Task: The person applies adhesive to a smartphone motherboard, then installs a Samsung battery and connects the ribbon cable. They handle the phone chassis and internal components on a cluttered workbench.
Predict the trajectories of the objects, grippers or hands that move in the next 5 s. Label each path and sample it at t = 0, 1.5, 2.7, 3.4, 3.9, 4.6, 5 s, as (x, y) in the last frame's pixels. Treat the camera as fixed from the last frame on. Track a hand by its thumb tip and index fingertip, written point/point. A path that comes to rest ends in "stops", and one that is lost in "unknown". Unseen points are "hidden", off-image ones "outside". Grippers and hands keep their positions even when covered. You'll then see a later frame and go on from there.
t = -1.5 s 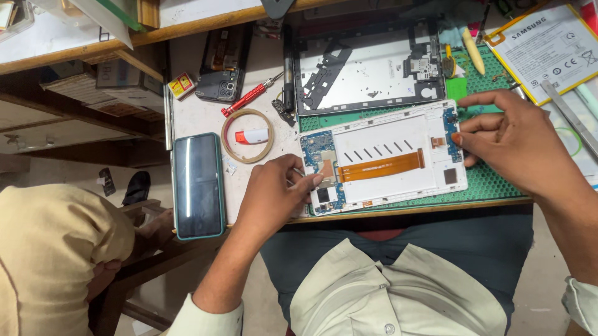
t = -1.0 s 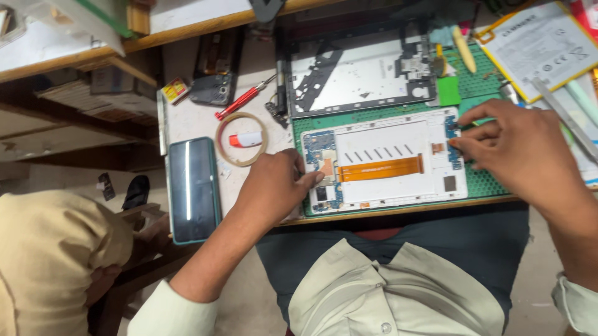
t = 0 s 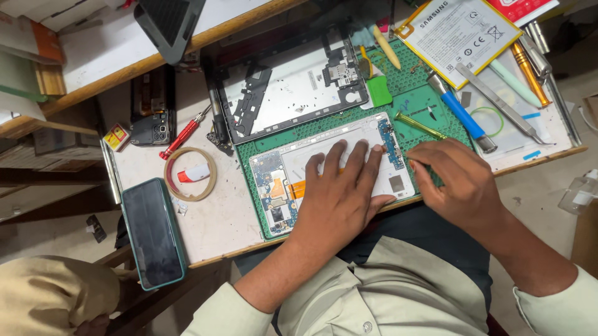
right hand: (416, 162)/(414, 152) (414, 176)/(390, 152) (409, 182)/(394, 148) (411, 182)/(395, 148) (412, 175)/(393, 144) (409, 180)/(388, 145) (414, 178)/(388, 142)

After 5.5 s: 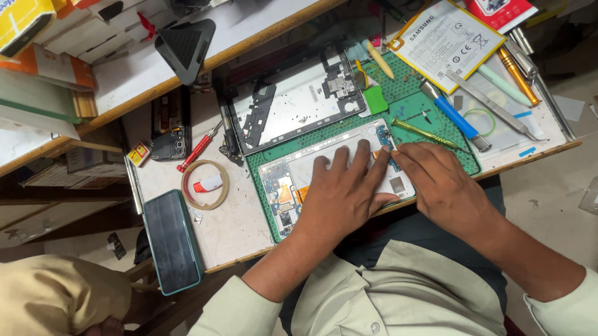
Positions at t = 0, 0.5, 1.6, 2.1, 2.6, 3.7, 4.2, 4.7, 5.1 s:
white opened tablet chassis with circuit boards: (336, 179) (335, 178) (340, 174) (343, 171) (342, 174) (342, 174) (354, 174) (359, 171) (360, 170)
yellow-edged Samsung battery: (447, 46) (447, 46) (447, 46) (452, 31) (448, 9) (336, 193) (336, 186) (326, 190) (328, 189)
left hand: (395, 197)/(383, 148) (395, 191)/(379, 154) (403, 189)/(379, 149) (390, 192)/(375, 162) (269, 209)/(257, 194) (356, 240)/(341, 217) (341, 229)/(333, 218) (347, 232)/(339, 217) (352, 233)/(342, 216)
right hand: (420, 178)/(397, 152) (417, 179)/(393, 153) (419, 169)/(397, 148) (429, 66)/outside outside (399, 217)/(356, 184) (396, 202)/(356, 198) (389, 205)/(358, 208) (392, 208)/(360, 209)

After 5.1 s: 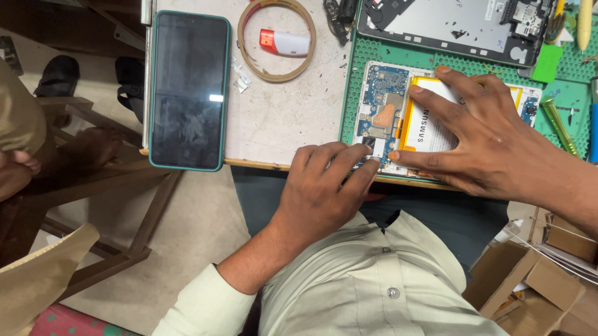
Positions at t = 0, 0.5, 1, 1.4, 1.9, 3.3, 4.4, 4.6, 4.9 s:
white opened tablet chassis with circuit boards: (448, 122) (448, 122) (447, 124) (446, 123) (442, 122) (427, 128) (413, 125) (411, 124) (406, 124)
yellow-edged Samsung battery: (462, 125) (463, 126) (470, 127) (477, 129) (464, 126) (438, 126) (429, 122) stops
left hand: (369, 180)/(374, 160) (369, 180)/(374, 160) (369, 183)/(375, 160) (364, 180)/(373, 158) (373, 185)/(371, 158) (355, 170)/(368, 154) (338, 163)/(352, 150) (332, 160)/(351, 142) (323, 154)/(344, 125)
right hand: (420, 176)/(393, 161) (423, 178)/(393, 162) (442, 165)/(396, 158) (446, 169)/(395, 156) (425, 170)/(390, 147) (397, 201)/(414, 107) (381, 186)/(388, 118) (380, 185)/(385, 116) (378, 186)/(380, 117)

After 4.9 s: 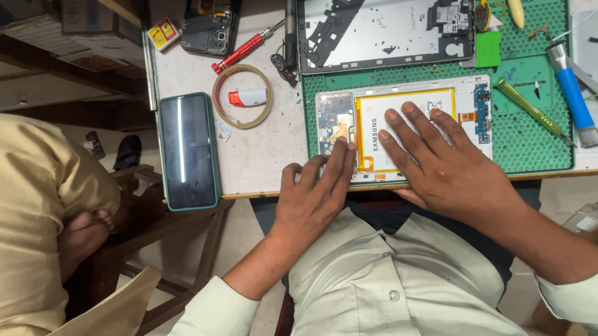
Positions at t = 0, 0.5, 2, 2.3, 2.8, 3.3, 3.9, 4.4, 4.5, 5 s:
white opened tablet chassis with circuit boards: (404, 133) (399, 132) (394, 127) (393, 126) (377, 122) (374, 125) (403, 99) stops
yellow-edged Samsung battery: (406, 131) (404, 130) (397, 125) (397, 125) (397, 125) (385, 127) (391, 97) hidden hidden hidden
left hand: (335, 175)/(346, 146) (334, 175)/(344, 145) (323, 175)/(327, 123) (296, 162)/(308, 119) (297, 132)/(285, 101) (306, 131)/(281, 84) (289, 96)/(277, 76) (345, 108)/(333, 104) stops
right hand: (398, 195)/(380, 131) (394, 195)/(375, 132) (458, 154)/(470, 113) (457, 163)/(470, 121) (448, 161)/(453, 121) (404, 168)/(406, 126) (439, 86)/(419, 83) (426, 100)/(413, 87) stops

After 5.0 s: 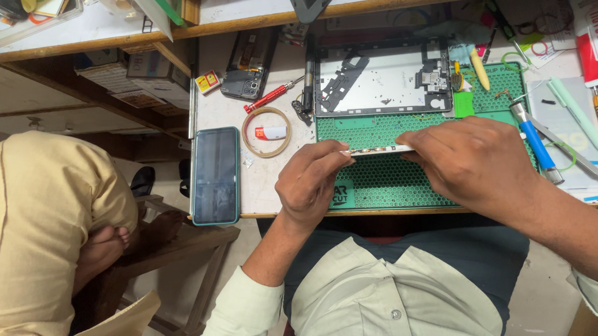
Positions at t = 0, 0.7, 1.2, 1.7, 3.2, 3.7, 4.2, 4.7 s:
white opened tablet chassis with circuit boards: (397, 149) (398, 136) (396, 128) (394, 128) (391, 121) stops
left hand: (350, 156)/(345, 152) (339, 143)/(342, 138) (341, 133)/(342, 126) (339, 131)/(341, 124) (338, 123)/(342, 117) stops
right hand: (418, 151)/(407, 139) (404, 145)/(398, 131) (400, 135)/(398, 119) (398, 133)/(394, 114) (398, 127)/(392, 109) (398, 126)/(392, 108) stops

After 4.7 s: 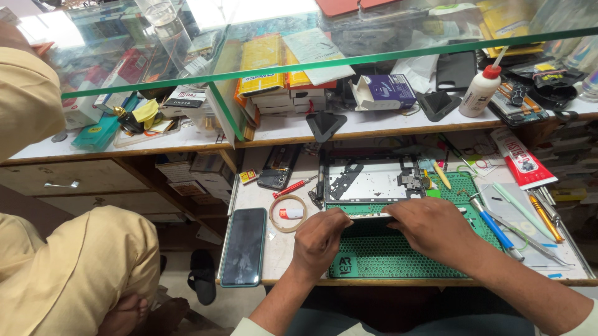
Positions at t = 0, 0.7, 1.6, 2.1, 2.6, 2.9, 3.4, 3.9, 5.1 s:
white opened tablet chassis with circuit boards: (386, 222) (391, 228) (390, 227) (388, 225) (406, 223) (381, 237) (410, 307) (416, 331) outside
yellow-edged Samsung battery: hidden hidden hidden hidden (402, 219) (383, 235) (416, 311) outside outside
left hand: (344, 221)/(346, 218) (342, 228)/(344, 225) (345, 226)/(347, 222) (349, 224)/(346, 216) (354, 256)/(320, 218) (377, 257)/(380, 241) (391, 292)/(396, 281) (399, 317)/(402, 300) (412, 326)/(415, 308)
right hand: (392, 225)/(388, 213) (397, 232)/(390, 219) (395, 230)/(392, 220) (396, 229)/(393, 216) (417, 232)/(404, 224) (388, 263)/(383, 250) (402, 283)/(396, 260) (398, 304)/(395, 285) (420, 314)/(424, 304)

